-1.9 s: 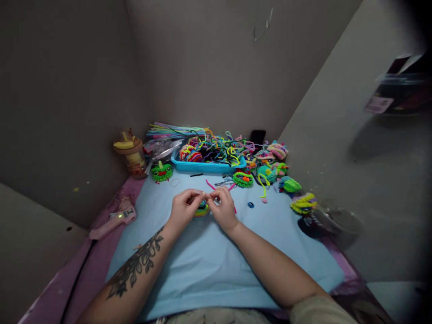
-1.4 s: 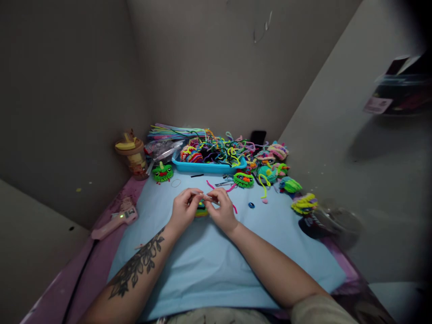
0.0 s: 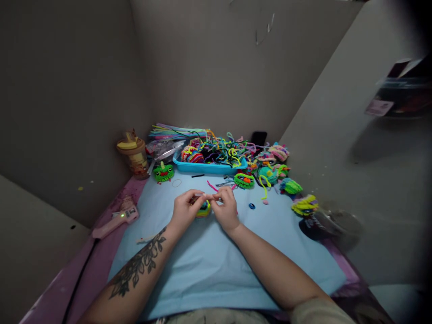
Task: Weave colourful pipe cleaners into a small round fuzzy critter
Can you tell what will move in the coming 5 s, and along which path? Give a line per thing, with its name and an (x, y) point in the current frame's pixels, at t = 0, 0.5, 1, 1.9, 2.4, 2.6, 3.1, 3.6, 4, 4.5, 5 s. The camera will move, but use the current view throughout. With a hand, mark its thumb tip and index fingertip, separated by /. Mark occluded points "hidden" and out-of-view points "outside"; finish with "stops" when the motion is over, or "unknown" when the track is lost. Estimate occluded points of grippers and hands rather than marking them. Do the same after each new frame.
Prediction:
right hand: (211, 197)/(214, 200) (209, 198)/(206, 199) (210, 198)/(207, 201) (215, 191)/(211, 195) (212, 196)/(210, 198) (211, 197)/(209, 201) (209, 199)/(204, 198) (211, 195)/(209, 196) (211, 195)/(209, 196) (209, 198)/(209, 199) (211, 197)/(207, 198)

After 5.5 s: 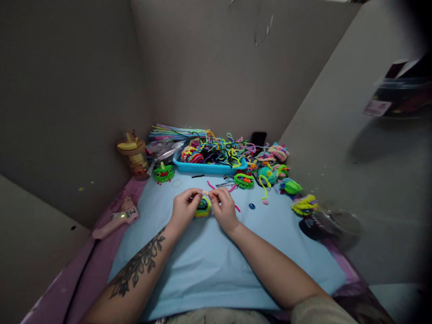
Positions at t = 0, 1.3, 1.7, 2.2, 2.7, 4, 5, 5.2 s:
left hand: (200, 195)/(202, 194) (199, 194)/(202, 191) (201, 193)/(202, 192) (202, 194)/(202, 193) (202, 195)/(202, 197) (205, 196)/(203, 196) (198, 193)/(199, 185) (198, 192)/(194, 185)

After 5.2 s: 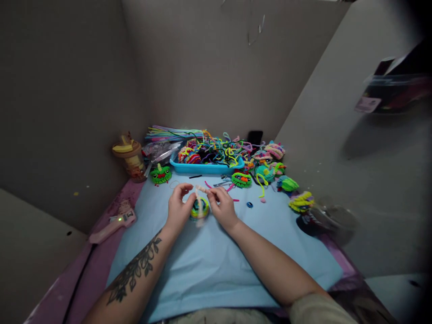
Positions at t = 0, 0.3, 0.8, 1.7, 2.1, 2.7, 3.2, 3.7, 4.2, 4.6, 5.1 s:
pale peach pipe cleaner: (200, 193) (178, 192) (164, 187) (162, 189) (163, 190) (166, 190) (168, 189) (171, 190) (173, 184) (171, 187) (173, 188)
left hand: (195, 193)/(192, 186) (187, 185)/(189, 185) (169, 178)/(175, 183) (174, 180)/(177, 190) (174, 182)/(178, 193) (176, 182)/(180, 195) (180, 182)/(181, 196) (182, 184)/(185, 195) (178, 183)/(179, 180) (179, 182)/(182, 188) (185, 185)/(188, 194)
right hand: (210, 194)/(207, 195) (204, 200)/(202, 192) (195, 209)/(195, 212) (194, 210)/(193, 214) (193, 211)/(193, 215) (193, 213)/(193, 216) (191, 213)/(192, 216) (193, 213)/(191, 215) (193, 209)/(191, 214) (190, 213)/(189, 218) (191, 215)/(187, 213)

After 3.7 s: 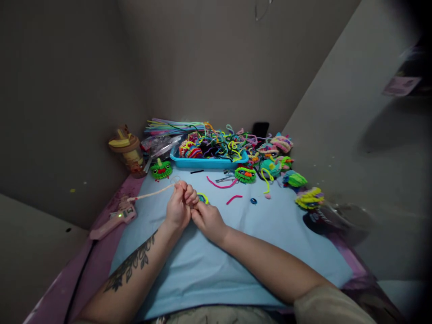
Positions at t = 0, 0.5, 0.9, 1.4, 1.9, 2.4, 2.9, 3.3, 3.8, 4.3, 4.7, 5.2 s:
pale peach pipe cleaner: (169, 187) (171, 181) (170, 183) (172, 185) (175, 184) (177, 185) (181, 179) (187, 197) (196, 202) (201, 198) (202, 197) (201, 207)
thin grey metal rod: hidden hidden (203, 241) (201, 244) (201, 244) (202, 244) (204, 231) hidden hidden hidden hidden hidden
left hand: (180, 180)/(184, 192) (177, 179)/(178, 177) (178, 178)/(181, 185) (184, 182)/(187, 191) (188, 184)/(190, 192) (191, 186)/(193, 197) (187, 186)/(193, 182) (203, 197)/(202, 196) (201, 191)/(200, 191) (208, 195)/(205, 197) (207, 196)/(206, 195) (207, 195)/(204, 199)
right hand: (193, 210)/(192, 212) (193, 206)/(191, 212) (190, 211)/(188, 215) (191, 212)/(187, 210) (192, 213)/(188, 207) (193, 213)/(187, 209) (196, 206)/(196, 214) (203, 197)/(199, 192) (212, 192)/(209, 195) (211, 189)/(209, 192) (211, 192)/(209, 192) (209, 196)/(207, 200)

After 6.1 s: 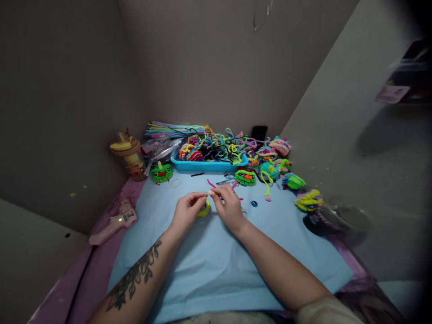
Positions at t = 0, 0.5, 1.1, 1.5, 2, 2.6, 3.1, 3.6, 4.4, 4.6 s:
right hand: (214, 194)/(211, 193) (212, 198)/(210, 201) (210, 199)/(204, 197) (215, 195)/(211, 196) (211, 200)/(209, 202) (210, 198)/(207, 198) (212, 198)/(210, 197) (207, 203)/(205, 194) (213, 196)/(210, 194) (213, 197)/(209, 195)

